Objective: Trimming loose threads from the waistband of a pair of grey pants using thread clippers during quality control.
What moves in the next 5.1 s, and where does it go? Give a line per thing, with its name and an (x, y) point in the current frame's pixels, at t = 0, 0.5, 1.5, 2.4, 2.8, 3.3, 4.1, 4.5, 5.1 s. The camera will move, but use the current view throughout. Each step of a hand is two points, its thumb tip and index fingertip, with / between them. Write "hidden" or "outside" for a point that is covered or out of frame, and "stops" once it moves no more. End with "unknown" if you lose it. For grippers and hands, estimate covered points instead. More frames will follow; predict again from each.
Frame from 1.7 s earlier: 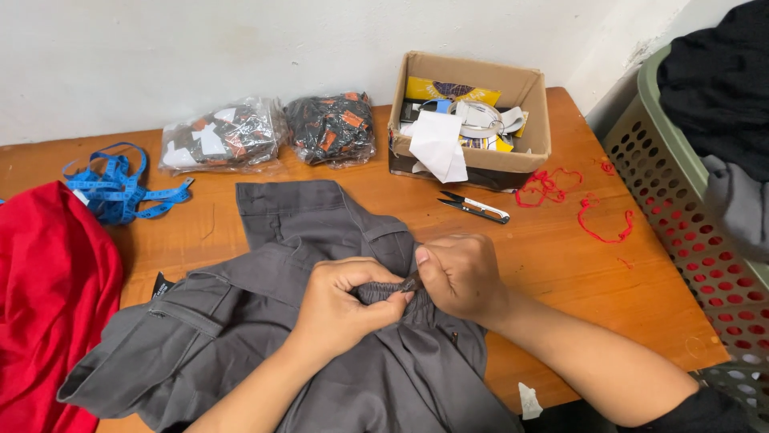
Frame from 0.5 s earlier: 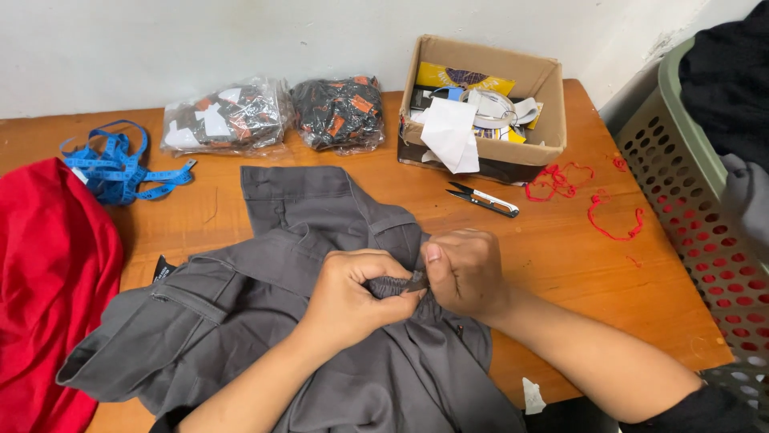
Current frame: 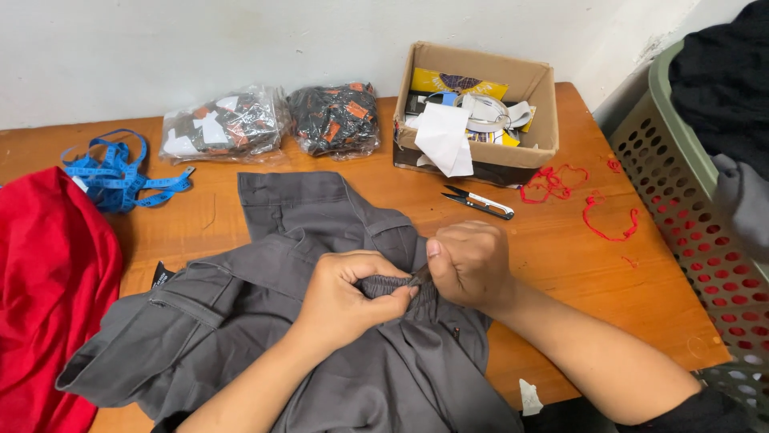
red-handled thread clippers: (423, 274) (421, 273) (416, 277) (421, 273) (425, 265) (486, 229) (567, 195) (496, 207) (439, 209)
left hand: (410, 288)/(411, 285) (409, 287)/(410, 284) (411, 287)/(407, 289) (412, 287)/(408, 285) (410, 284)/(409, 271) (409, 286)/(411, 262) (413, 286)/(413, 270) stops
right hand: (432, 240)/(451, 270) (433, 236)/(454, 272) (425, 236)/(449, 274) (431, 232)/(452, 273) (428, 228)/(451, 271) (482, 204)/(467, 240) (527, 163)/(536, 136) (453, 211)/(471, 186) (434, 217)/(434, 208)

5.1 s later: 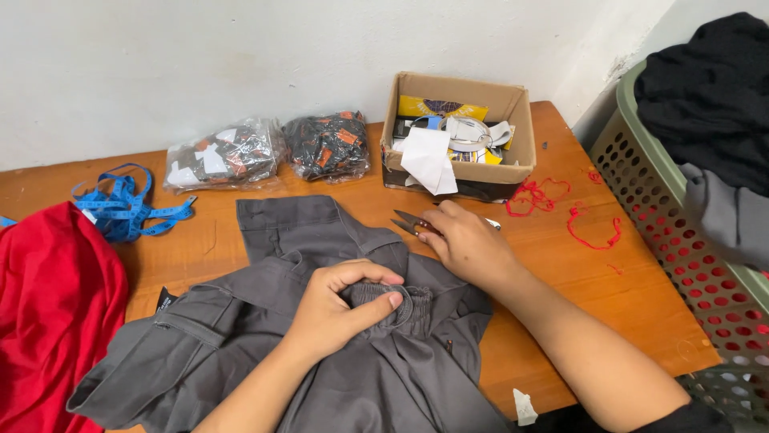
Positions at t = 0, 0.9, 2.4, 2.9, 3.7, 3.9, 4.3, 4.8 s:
red-handled thread clippers: (422, 225) (444, 225) stops
black and white thread clippers: (487, 221) (461, 203) (431, 247) (421, 261) (409, 267) (409, 268) (408, 277) (408, 280)
left hand: (398, 296)/(401, 286) (404, 334)/(421, 300) (401, 298)/(406, 285) (391, 282)/(393, 272) (397, 289)/(396, 275) (398, 292)/(399, 278) (400, 295)/(401, 282) (401, 296)/(404, 283)
right hand: (423, 233)/(423, 224) (467, 214)/(470, 214) (443, 265)/(397, 236) (432, 260)/(408, 263) (420, 241)/(437, 279) (418, 241)/(438, 279) (416, 239)/(441, 285) (418, 241)/(444, 283)

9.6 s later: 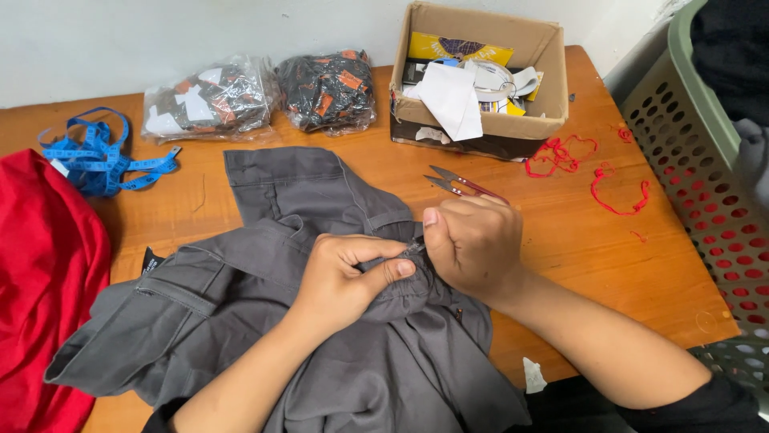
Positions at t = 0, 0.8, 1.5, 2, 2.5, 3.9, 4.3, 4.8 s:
black and white thread clippers: (418, 243) (523, 187) (473, 226) (464, 237) (465, 249) (466, 275) (458, 261) (450, 234)
left hand: (409, 264)/(410, 249) (426, 298)/(414, 250) (408, 264)/(398, 258) (393, 274)/(394, 224) (384, 256)/(379, 223) (394, 252)/(376, 223) (397, 263)/(388, 229) (395, 256)/(388, 222)
right hand: (431, 209)/(455, 248) (499, 162)/(480, 203) (420, 253)/(421, 243) (423, 243)/(422, 238) (411, 257)/(407, 226) (417, 246)/(404, 241) (415, 243)/(415, 242) (414, 237)/(410, 245)

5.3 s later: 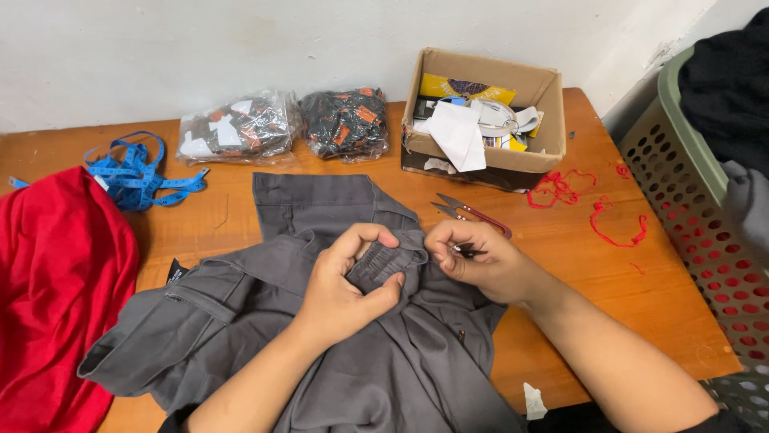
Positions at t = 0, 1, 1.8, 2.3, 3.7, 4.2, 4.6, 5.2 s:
left hand: (397, 277)/(392, 244) (399, 275)/(393, 284) (403, 275)/(411, 275) (408, 279)/(409, 274) (414, 286)/(420, 281) stops
right hand: (432, 255)/(437, 262) (430, 254)/(423, 248) (418, 271)/(418, 255) (420, 262)/(420, 258) (430, 240)/(469, 260) (432, 240)/(468, 260) stops

